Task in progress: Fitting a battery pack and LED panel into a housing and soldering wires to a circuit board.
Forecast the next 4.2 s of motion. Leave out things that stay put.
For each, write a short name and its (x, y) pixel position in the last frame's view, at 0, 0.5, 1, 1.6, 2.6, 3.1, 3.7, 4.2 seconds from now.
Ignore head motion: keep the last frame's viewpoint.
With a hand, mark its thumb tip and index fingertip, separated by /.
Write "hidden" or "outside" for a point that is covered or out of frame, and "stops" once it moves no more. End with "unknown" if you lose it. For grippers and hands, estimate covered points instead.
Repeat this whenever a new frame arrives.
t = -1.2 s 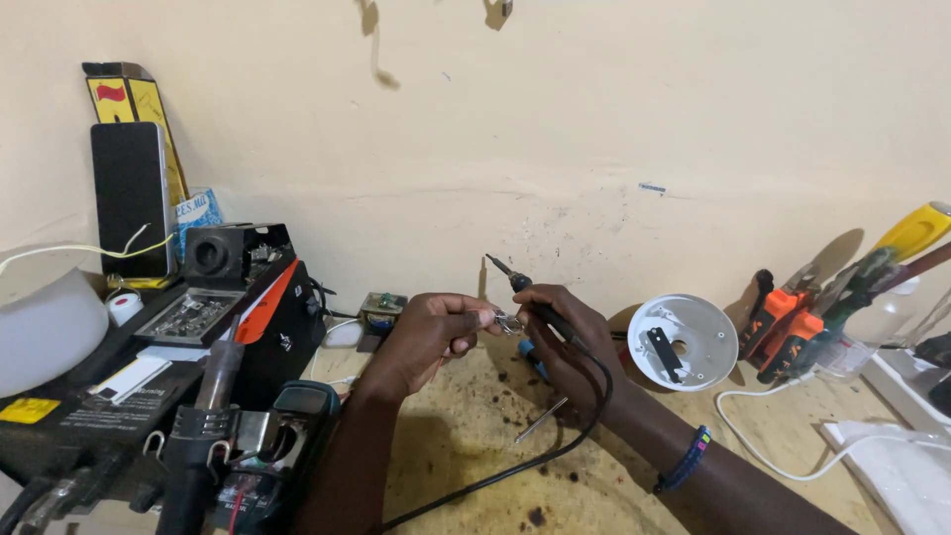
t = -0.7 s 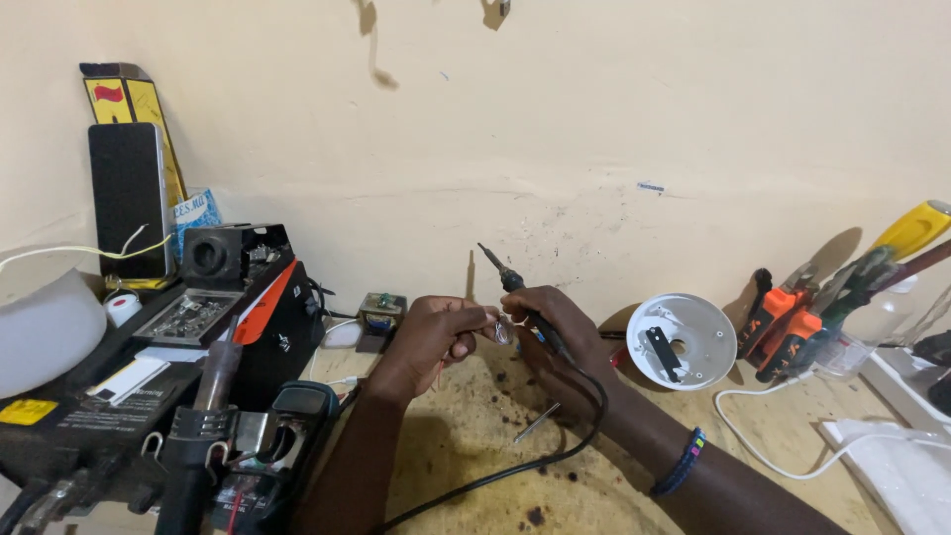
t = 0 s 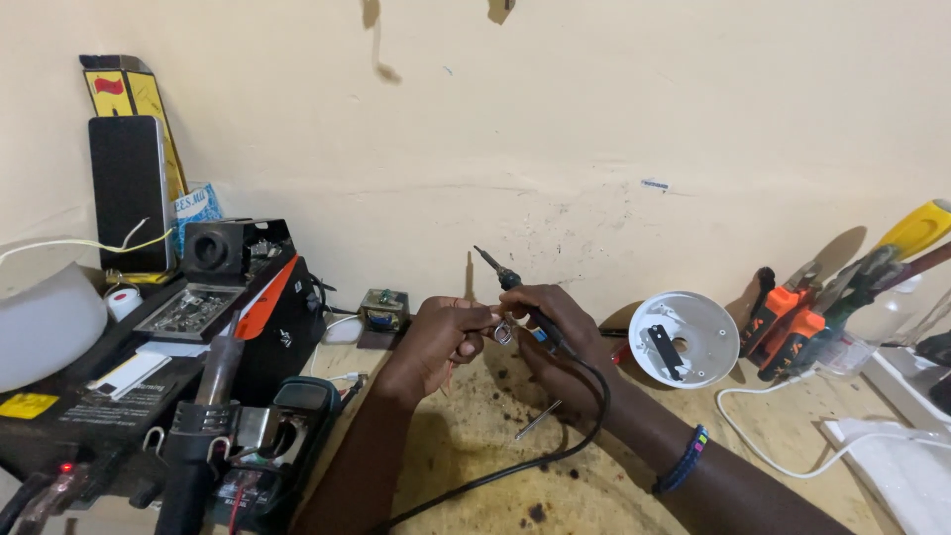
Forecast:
small coil of solder wire: (502, 331) (499, 325) (497, 322) (498, 324) (485, 313) (494, 313) (499, 328) (479, 308)
left hand: (492, 309)/(500, 321) (482, 305)/(496, 311) (486, 306)/(496, 313) (488, 303)/(497, 308) (473, 296)/(489, 301) (483, 296)/(496, 302) (496, 312)/(502, 321) (469, 294)/(479, 296)
right hand: (518, 323)/(505, 295) (518, 319)/(508, 290) (527, 311)/(513, 287) (528, 315)/(506, 296) (512, 327)/(498, 308) (514, 322)/(507, 296) (529, 309)/(522, 283) (521, 318)/(511, 290)

